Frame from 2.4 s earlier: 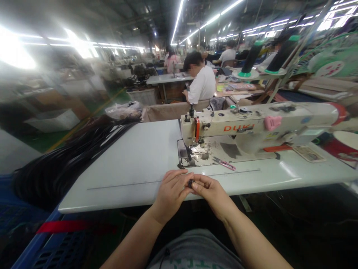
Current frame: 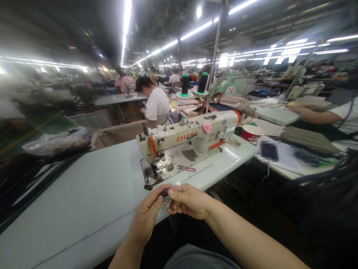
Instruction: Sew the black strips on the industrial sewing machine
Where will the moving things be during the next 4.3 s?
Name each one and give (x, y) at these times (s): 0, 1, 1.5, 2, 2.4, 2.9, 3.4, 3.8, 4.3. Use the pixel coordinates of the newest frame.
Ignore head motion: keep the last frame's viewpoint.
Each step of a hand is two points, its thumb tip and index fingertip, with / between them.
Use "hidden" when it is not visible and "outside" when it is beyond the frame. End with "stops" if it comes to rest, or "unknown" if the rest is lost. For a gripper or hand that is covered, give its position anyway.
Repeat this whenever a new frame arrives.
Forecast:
metal bobbin in its case: (166, 197) (169, 206) (167, 224) (156, 219) (156, 213) (157, 208) (157, 212) (156, 214) (157, 207)
left hand: (162, 196)/(166, 186) (167, 202)/(169, 196) (162, 230)/(170, 216) (147, 225)/(161, 219) (156, 219)/(163, 215) (151, 212)/(163, 212) (149, 214)/(162, 214) (151, 214)/(164, 213) (151, 208)/(164, 206)
right hand: (169, 190)/(167, 200) (164, 192)/(172, 199) (176, 187)/(171, 186) (176, 174)/(180, 168) (197, 121)/(193, 119) (188, 120)/(183, 119) (192, 126)/(183, 120) (200, 123)/(195, 119) (212, 124)/(211, 128)

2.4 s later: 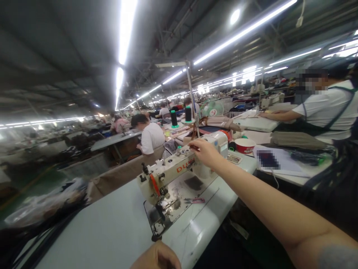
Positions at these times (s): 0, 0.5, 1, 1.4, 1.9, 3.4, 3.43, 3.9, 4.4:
metal bobbin in its case: outside (169, 266) outside outside (169, 264) (159, 233) (159, 233) (159, 230) (154, 216)
left hand: outside outside outside outside (163, 268)/(178, 260) (153, 236)/(163, 225) (153, 235)/(163, 224) (153, 233)/(162, 222) (150, 221)/(156, 213)
right hand: (191, 149)/(186, 148) (182, 149)/(178, 149) (188, 154)/(179, 150) (193, 150)/(189, 147) (205, 148)/(206, 152) (183, 148)/(182, 146) (184, 147)/(182, 146) (182, 149)/(181, 149) (182, 146)/(182, 145)

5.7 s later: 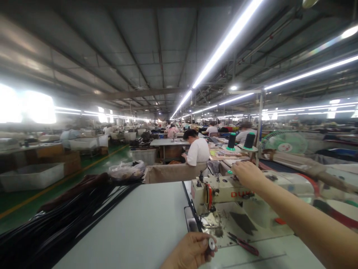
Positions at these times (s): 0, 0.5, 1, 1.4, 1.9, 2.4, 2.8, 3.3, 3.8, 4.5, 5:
metal bobbin in its case: (211, 244) (213, 243) (213, 243) (213, 247) (215, 259) outside outside outside outside outside (199, 226)
pink thread snips: (244, 245) (244, 245) (244, 245) (244, 245) (244, 245) (244, 245) (243, 243) (245, 227) (250, 189) (242, 200) (223, 256)
right hand: (242, 170)/(236, 170) (245, 173)/(241, 174) (242, 169)/(237, 170) (243, 171)/(238, 172) (241, 174)/(240, 177) (250, 214)/(243, 213) (242, 246)/(238, 240) (251, 231)/(246, 235) (251, 189)/(254, 192) (242, 199)/(245, 205) (224, 258)/outside

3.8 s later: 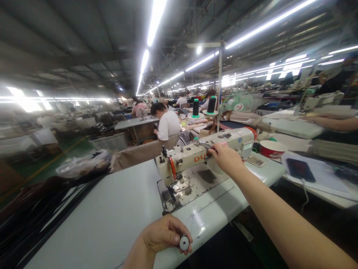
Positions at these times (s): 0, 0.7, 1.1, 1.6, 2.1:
metal bobbin in its case: (184, 243) (182, 228) (167, 195) (167, 195) (163, 197)
pink thread snips: (209, 149) (202, 161) (189, 209) (187, 224) (187, 227)
left hand: (178, 239)/(190, 240) (176, 226)/(186, 221) (165, 197)/(169, 191) (165, 197)/(168, 192) (162, 198)/(165, 193)
right hand: (210, 149)/(213, 150) (203, 160)/(206, 164) (190, 210)/(196, 218) (187, 222)/(194, 230) (192, 229)/(190, 242)

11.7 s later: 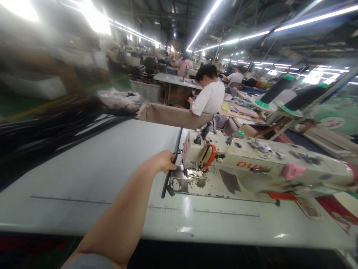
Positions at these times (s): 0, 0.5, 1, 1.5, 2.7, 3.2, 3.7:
pink thread snips: hidden hidden hidden (188, 185) (206, 180) (203, 174) (199, 173)
black strip: (173, 161) (171, 160) (167, 155) (166, 154) (168, 156) (175, 159) (172, 159)
left hand: (174, 169)/(172, 166) (170, 167)/(169, 166) (166, 160)/(166, 160) (169, 155)/(167, 156) (173, 158)/(170, 157) (181, 166)/(177, 161) (178, 168)/(174, 160)

